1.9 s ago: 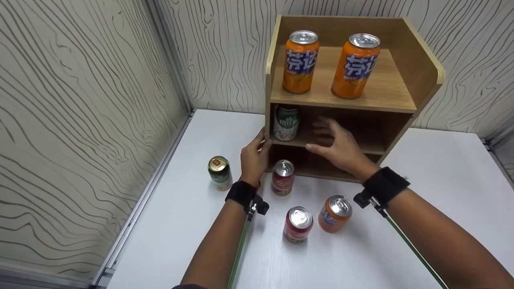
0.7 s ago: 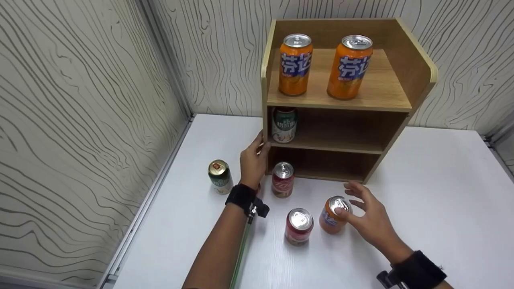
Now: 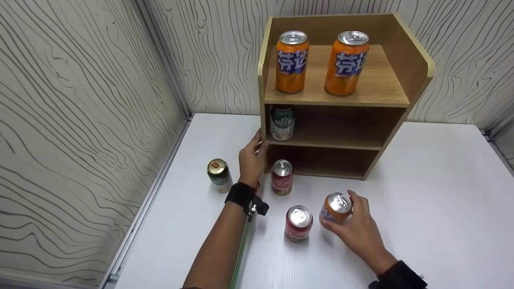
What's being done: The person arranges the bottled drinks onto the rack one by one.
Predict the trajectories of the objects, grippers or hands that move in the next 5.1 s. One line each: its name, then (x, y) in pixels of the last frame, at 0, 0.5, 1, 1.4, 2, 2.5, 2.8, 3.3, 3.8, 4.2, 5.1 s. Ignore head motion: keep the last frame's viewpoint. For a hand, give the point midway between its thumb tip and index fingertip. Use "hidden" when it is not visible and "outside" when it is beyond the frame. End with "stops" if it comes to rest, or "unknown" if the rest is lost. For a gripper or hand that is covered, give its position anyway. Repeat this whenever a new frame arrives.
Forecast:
orange Fanta can: (336, 210) (335, 209) (336, 208) (347, 197) (389, 153) (410, 123) (420, 98) (419, 78) (412, 63) (396, 65) (394, 65)
right hand: (341, 211) (341, 213) (340, 211) (352, 199) (395, 153) (419, 118) (428, 91) (427, 68) (418, 53) (401, 56) (399, 54)

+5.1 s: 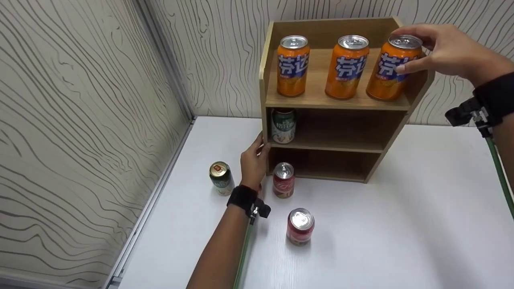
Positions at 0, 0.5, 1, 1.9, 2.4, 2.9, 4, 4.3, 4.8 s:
right hand: (399, 58) (402, 56) (408, 51) (429, 51) (439, 64) (439, 82) (391, 156) (363, 172) (328, 187)

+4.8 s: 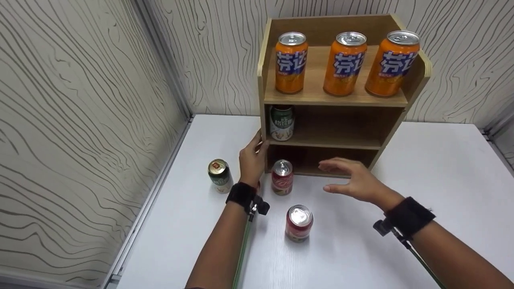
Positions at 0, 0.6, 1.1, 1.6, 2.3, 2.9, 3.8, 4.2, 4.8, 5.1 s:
red drink can: (282, 177) (282, 177) (282, 176) (282, 177) (282, 174) (282, 162) (282, 156) stops
right hand: (327, 184) (304, 182) (292, 180) (289, 182) (287, 180) (289, 170) (288, 160) stops

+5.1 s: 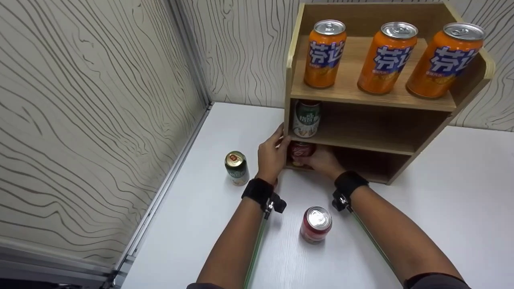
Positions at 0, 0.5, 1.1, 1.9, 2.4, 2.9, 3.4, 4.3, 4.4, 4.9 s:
red drink can: (316, 225) (316, 225) (316, 225) (316, 225) (316, 225) (316, 225) (316, 225) (316, 218) (317, 214) (329, 188)
right hand: (306, 156) (308, 158) (317, 165) (328, 186) (332, 214) (326, 229) (320, 231) (319, 224) (320, 220) (335, 193)

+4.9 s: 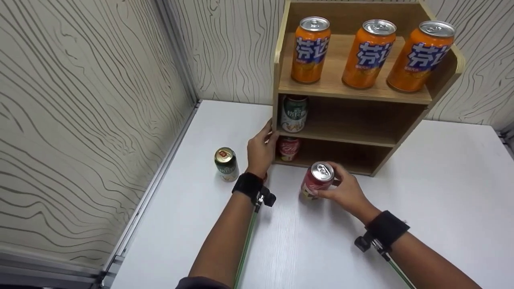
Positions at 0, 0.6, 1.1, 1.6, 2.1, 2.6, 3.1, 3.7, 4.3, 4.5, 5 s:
red drink can: (317, 181) (321, 165) (324, 157) (323, 153) stops
right hand: (322, 185) (330, 168) (332, 161) (330, 157) (329, 155) (328, 151) (327, 151) (327, 155) (326, 158) (327, 159) (334, 158)

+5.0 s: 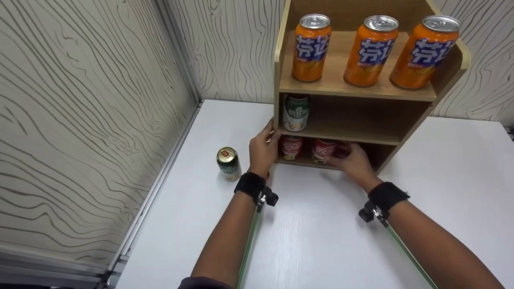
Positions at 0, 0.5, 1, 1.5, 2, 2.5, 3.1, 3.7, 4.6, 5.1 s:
left hand: (284, 131) (284, 131) (284, 131) (283, 131) (284, 131) (283, 130) (279, 130) (279, 143) (264, 181) (264, 184)
right hand: (337, 157) (348, 164) (373, 168) (411, 158) (413, 150) (395, 149) (392, 156) stops

